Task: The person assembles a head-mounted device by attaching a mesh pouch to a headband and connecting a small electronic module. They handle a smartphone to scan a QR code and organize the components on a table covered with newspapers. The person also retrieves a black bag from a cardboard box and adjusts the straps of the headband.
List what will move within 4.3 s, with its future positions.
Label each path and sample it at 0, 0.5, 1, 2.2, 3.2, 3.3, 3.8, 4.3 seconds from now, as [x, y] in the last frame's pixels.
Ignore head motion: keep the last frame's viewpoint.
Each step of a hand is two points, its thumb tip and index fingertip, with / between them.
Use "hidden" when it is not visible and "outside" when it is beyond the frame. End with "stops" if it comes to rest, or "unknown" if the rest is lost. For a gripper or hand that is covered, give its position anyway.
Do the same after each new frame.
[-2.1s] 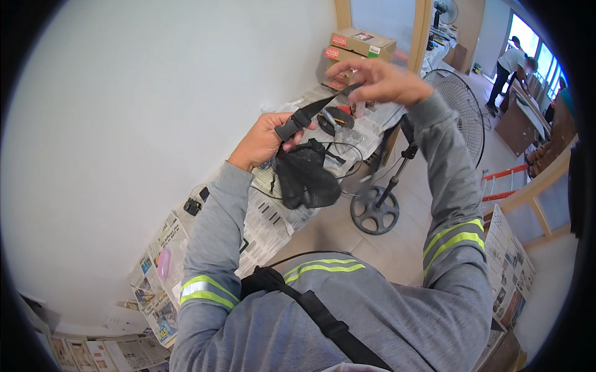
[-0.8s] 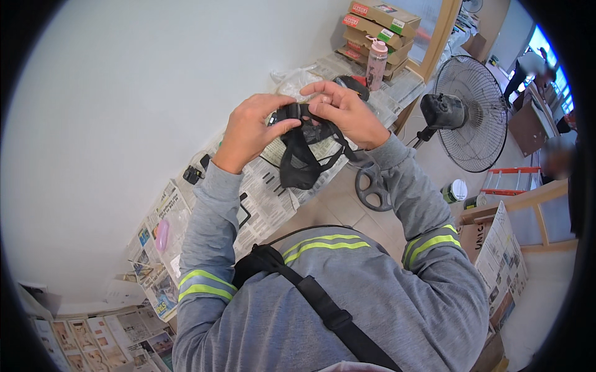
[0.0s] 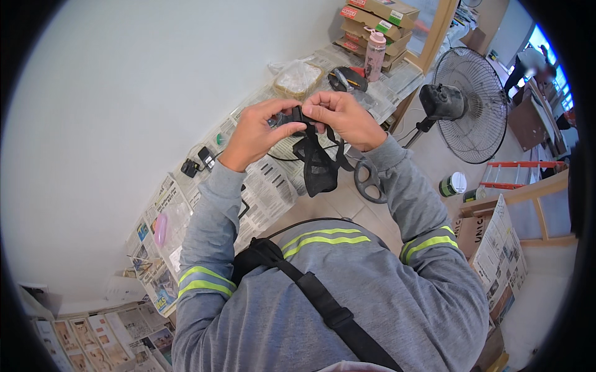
black mesh pouch with buckle straps: [319, 171] [311, 171] [311, 175] [308, 177] [304, 183] [295, 183] [264, 176] [264, 161]
left hand: [301, 128]/[299, 106] [297, 135]/[295, 117] [289, 124]/[291, 117] [253, 109]/[256, 106] [298, 145]/[301, 139] [296, 141]/[299, 135] [277, 133]/[278, 136] [283, 131]/[281, 126]
right hand: [308, 111]/[305, 116] [307, 118]/[302, 108] [296, 128]/[298, 119] [294, 139]/[295, 124] [304, 137]/[299, 133] [302, 139]/[299, 132] [307, 126]/[294, 111] [297, 125]/[291, 134]

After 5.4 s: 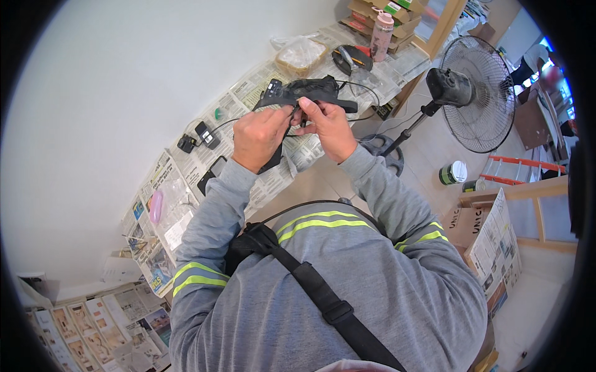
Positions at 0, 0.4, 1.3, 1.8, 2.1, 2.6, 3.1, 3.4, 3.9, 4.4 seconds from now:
black mesh pouch with buckle straps: [274, 153] [303, 161] [310, 164] [311, 167] [314, 166] [314, 166] [306, 162] [312, 157] [332, 166] [322, 147]
left hand: [287, 119]/[288, 112] [292, 120]/[282, 110] [304, 135]/[304, 124] [304, 138]/[305, 132] [304, 135]/[302, 128] [308, 133]/[303, 127] [282, 120]/[276, 116] [307, 113]/[302, 100] [359, 146]/[365, 131] [326, 108]/[328, 103]
right hand: [303, 102]/[296, 109] [304, 137]/[313, 123] [313, 130]/[313, 139] [315, 140]/[315, 132] [324, 134]/[323, 125] [326, 151]/[320, 132] [352, 148]/[352, 134] [385, 118]/[382, 104] [393, 90]/[387, 75] [408, 118]/[402, 104]

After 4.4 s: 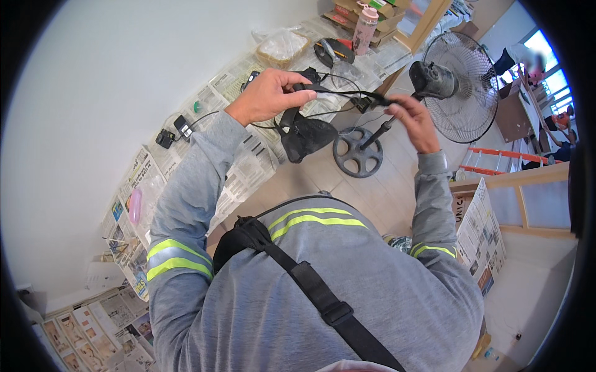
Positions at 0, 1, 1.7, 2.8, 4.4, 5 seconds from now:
black mesh pouch with buckle straps: [305, 137] [302, 145] [303, 144] [341, 96] [259, 157] [309, 116]
left hand: [310, 98]/[311, 93] [312, 107]/[307, 97] [308, 103]/[309, 100] [251, 124]/[249, 119] [246, 78]/[246, 74] [167, 67]/[165, 52]
right hand: [392, 107]/[386, 94] [330, 101]/[327, 92] [369, 84]/[353, 86] [491, 31]/[490, 32] [287, 57]/[277, 63] [410, 27]/[381, 25]

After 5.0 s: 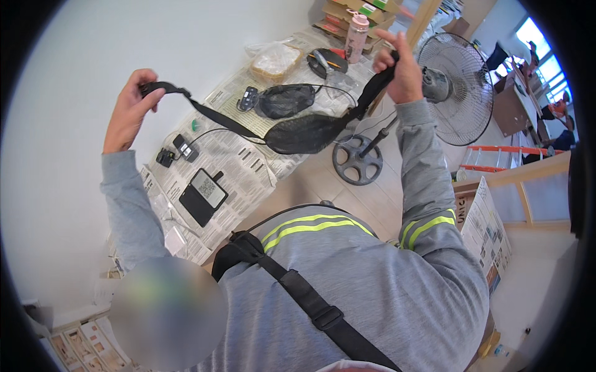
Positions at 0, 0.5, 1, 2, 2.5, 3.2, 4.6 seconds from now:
black mesh pouch with buckle straps: [304, 134] [314, 138] [317, 156] [315, 169] [337, 156] [353, 167] [296, 188]
left hand: [162, 91]/[159, 75] [172, 71]/[176, 56] [337, 135]/[333, 124] [284, 92]/[303, 97] [316, 132]/[314, 105] [317, 142]/[310, 127] [306, 152]/[305, 136]
right hand: [401, 35]/[372, 34] [429, 47]/[405, 44] [318, 22]/[315, 37] [306, 124]/[301, 131] [323, 111]/[314, 117] [365, 108]/[363, 117] [315, 153]/[312, 136]

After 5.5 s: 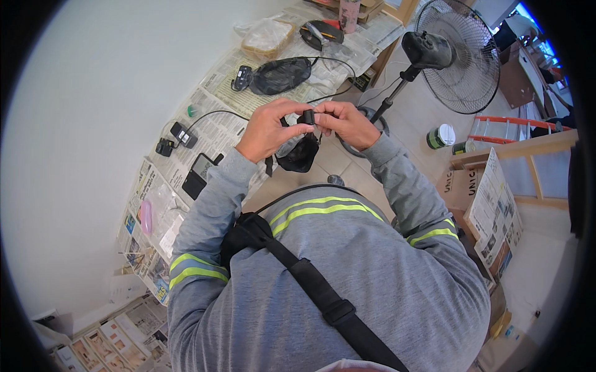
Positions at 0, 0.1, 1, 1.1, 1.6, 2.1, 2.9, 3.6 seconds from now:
black mesh pouch with buckle straps: [298, 153] [298, 156] [304, 151] [303, 151] [302, 152] [307, 148] [305, 154] [311, 156]
left hand: [309, 131]/[308, 110] [309, 130]/[308, 109] [315, 123]/[316, 104] [312, 116]/[313, 100] [313, 111]/[310, 96] [293, 105]/[296, 103] [274, 115]/[275, 105] [253, 76]/[260, 63]
right hand: [316, 119]/[313, 124] [318, 116]/[315, 123] [323, 109]/[320, 114] [322, 109]/[317, 108] [324, 94]/[317, 85] [326, 104]/[319, 97] [319, 113]/[323, 112] [334, 113]/[328, 105]

